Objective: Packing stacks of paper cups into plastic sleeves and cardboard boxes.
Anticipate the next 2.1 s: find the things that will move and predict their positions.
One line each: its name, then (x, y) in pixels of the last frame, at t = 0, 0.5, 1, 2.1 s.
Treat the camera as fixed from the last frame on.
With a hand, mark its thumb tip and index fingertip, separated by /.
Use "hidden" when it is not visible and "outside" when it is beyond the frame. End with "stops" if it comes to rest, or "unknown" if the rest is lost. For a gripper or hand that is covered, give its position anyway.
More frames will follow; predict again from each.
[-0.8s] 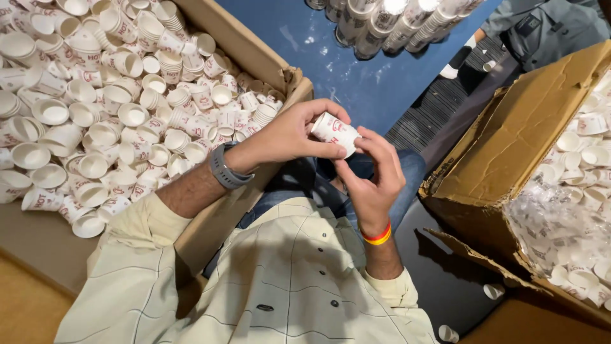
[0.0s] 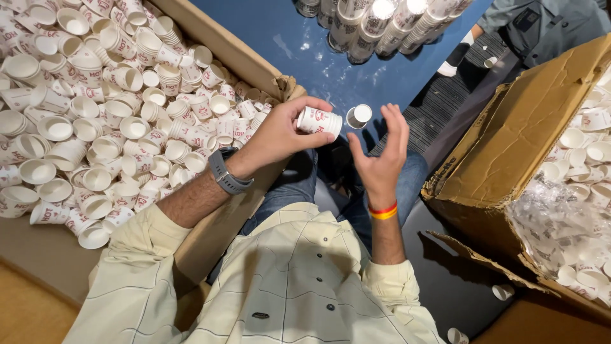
short stack of paper cups: (319, 121) (322, 123) (376, 115) (371, 102)
single white paper cup with red print: hidden (358, 135) (405, 152) (401, 126)
left hand: (329, 140)/(332, 113) (336, 140)/(337, 114) (372, 128)/(381, 106) (371, 120)/(378, 82)
right hand: (348, 135)/(373, 109) (356, 147)/(373, 122) (398, 158)/(415, 136) (391, 135)/(411, 120)

